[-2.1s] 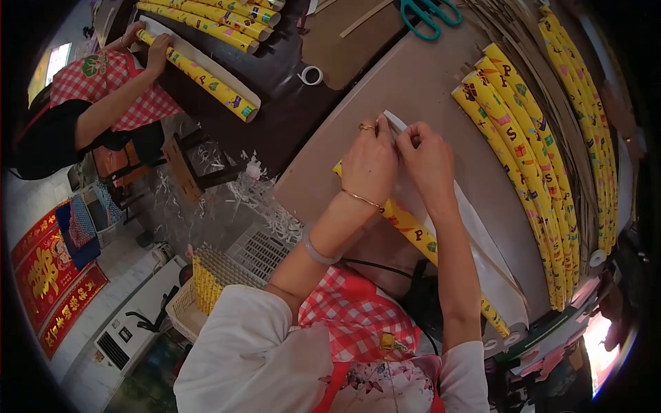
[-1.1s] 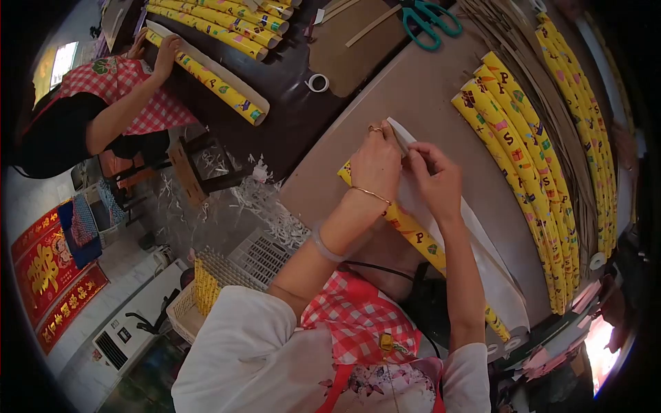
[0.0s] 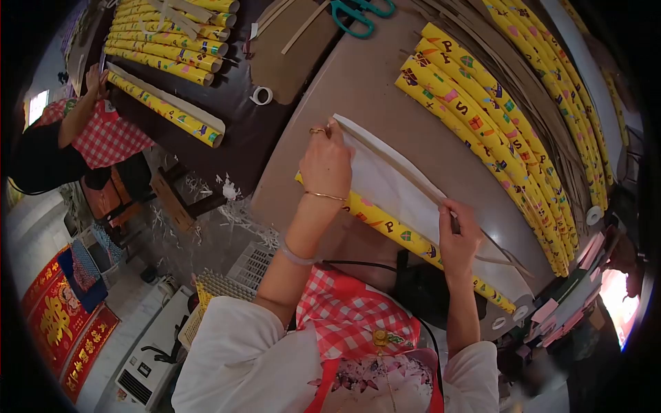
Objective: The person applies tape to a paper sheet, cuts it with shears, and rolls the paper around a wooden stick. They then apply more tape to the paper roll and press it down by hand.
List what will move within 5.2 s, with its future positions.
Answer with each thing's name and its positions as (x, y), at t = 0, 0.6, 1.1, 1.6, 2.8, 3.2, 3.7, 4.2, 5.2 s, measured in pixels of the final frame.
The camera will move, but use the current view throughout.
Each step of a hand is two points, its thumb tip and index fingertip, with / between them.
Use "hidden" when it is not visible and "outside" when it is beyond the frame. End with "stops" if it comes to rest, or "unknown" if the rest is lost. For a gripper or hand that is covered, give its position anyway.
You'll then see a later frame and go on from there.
left hand: (349, 151)/(333, 122) (356, 154)/(329, 120) (357, 153)/(330, 120) (356, 150)/(329, 120) (358, 142)/(331, 121) (358, 142)/(331, 122) (355, 137)/(332, 122) (375, 148)/(330, 120) (337, 123)/(322, 122)

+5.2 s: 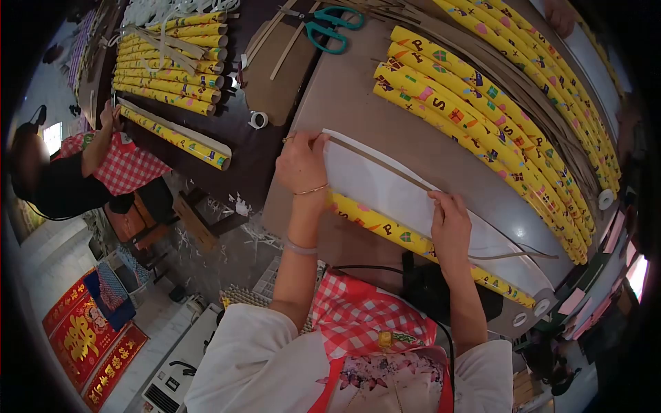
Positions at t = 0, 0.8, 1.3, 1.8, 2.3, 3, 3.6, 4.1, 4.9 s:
long brown paper strip: (430, 191) (432, 192) (431, 192) (412, 207) (394, 214) (391, 219) (386, 201) (387, 195) (392, 189)
left hand: (327, 137)/(313, 138) (378, 164)/(364, 157) (400, 172)/(385, 164) (402, 177)/(387, 165) (402, 178)/(386, 164) (416, 192)/(389, 166) (392, 189)/(387, 166) (392, 188)/(387, 165) unknown
right hand: (438, 206)/(433, 195) (438, 206)/(434, 195) (437, 206)/(434, 196) (409, 218)/(412, 204) (392, 231)/(395, 220) (385, 246)/(383, 230) (416, 186)/(422, 183) (414, 183)/(420, 178) (411, 182)/(420, 178)

